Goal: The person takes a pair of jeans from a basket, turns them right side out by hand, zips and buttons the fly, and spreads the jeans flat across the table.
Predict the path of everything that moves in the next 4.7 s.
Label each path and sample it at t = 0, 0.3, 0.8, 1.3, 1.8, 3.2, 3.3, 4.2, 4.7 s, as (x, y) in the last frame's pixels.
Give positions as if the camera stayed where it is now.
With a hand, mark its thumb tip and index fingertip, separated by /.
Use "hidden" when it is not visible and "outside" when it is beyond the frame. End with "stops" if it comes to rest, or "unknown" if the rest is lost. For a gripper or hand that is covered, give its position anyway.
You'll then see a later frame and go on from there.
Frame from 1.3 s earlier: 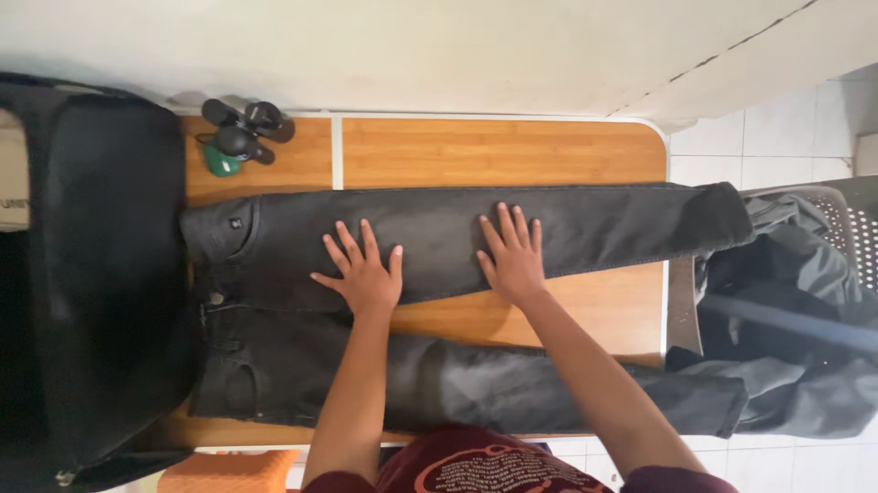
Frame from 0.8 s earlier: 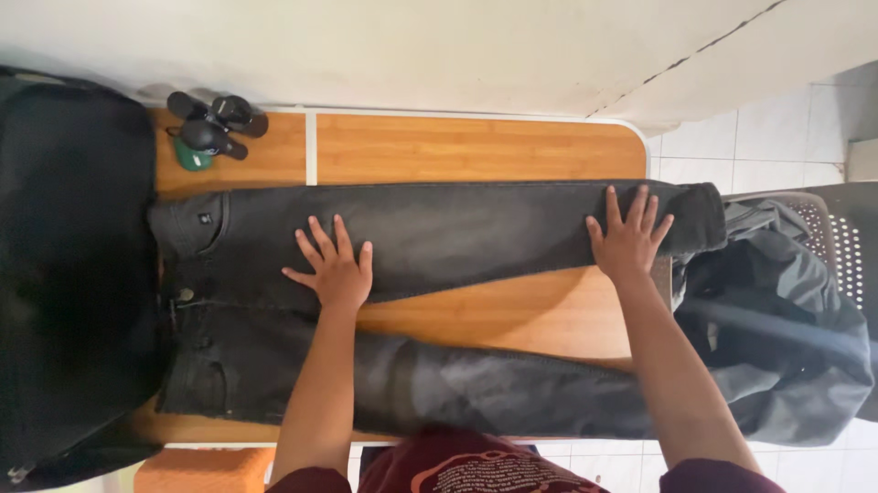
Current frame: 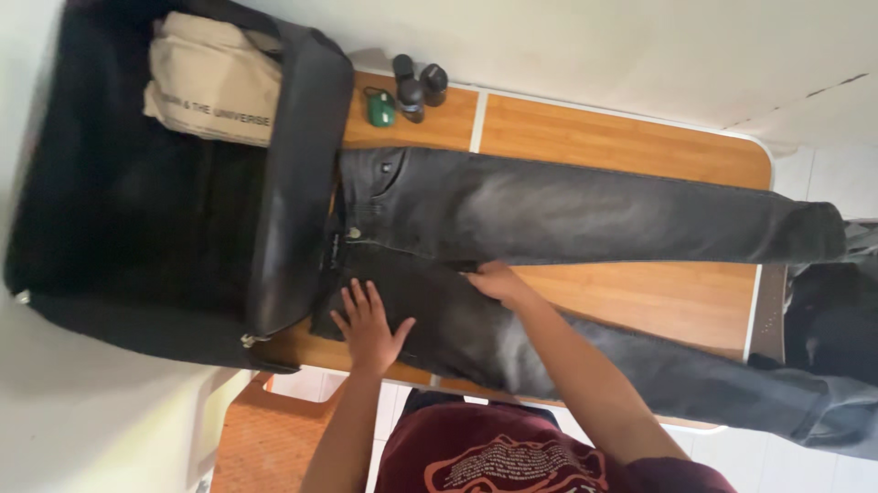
dark gray faded jeans: (494, 249) (495, 241) (509, 242) (512, 242) (522, 237) (539, 239) (539, 239) (538, 246) (558, 251)
left hand: (411, 320)/(367, 285) (405, 323)/(363, 285) (400, 321)/(368, 284) (404, 320)/(372, 283) (469, 324)/(434, 296) (463, 334)/(427, 317) (463, 333)/(426, 316) (750, 389)/(765, 366) (781, 373)/(785, 363)
right hand: (463, 274)/(473, 282) (468, 267)/(471, 268) (495, 304)/(502, 289) (559, 325)/(577, 324) (638, 331)/(650, 331) (836, 425)/(827, 421) (843, 428)/(822, 421) (819, 434)/(788, 416) (839, 447)/(837, 443)

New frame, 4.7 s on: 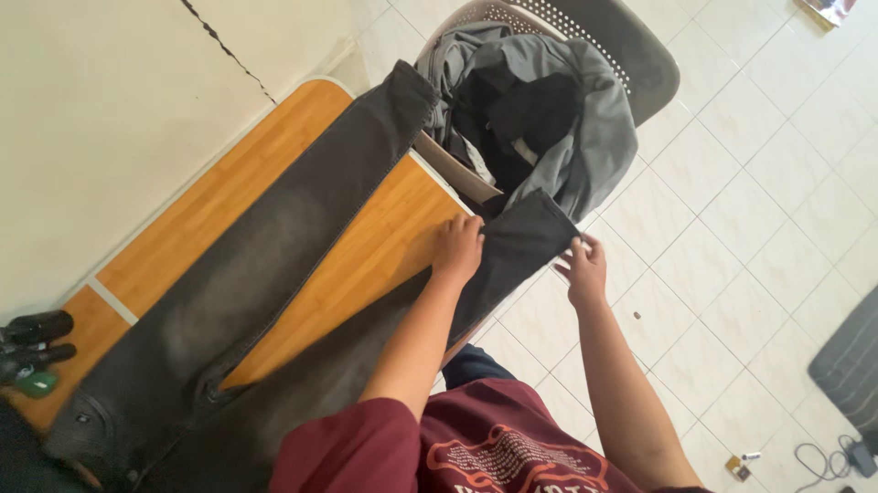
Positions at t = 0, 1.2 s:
dark gray faded jeans: (233, 336) (265, 307)
left hand: (485, 238)/(483, 227) (277, 461)/(267, 466)
right hand: (575, 241)/(577, 235) (484, 311)/(492, 299)

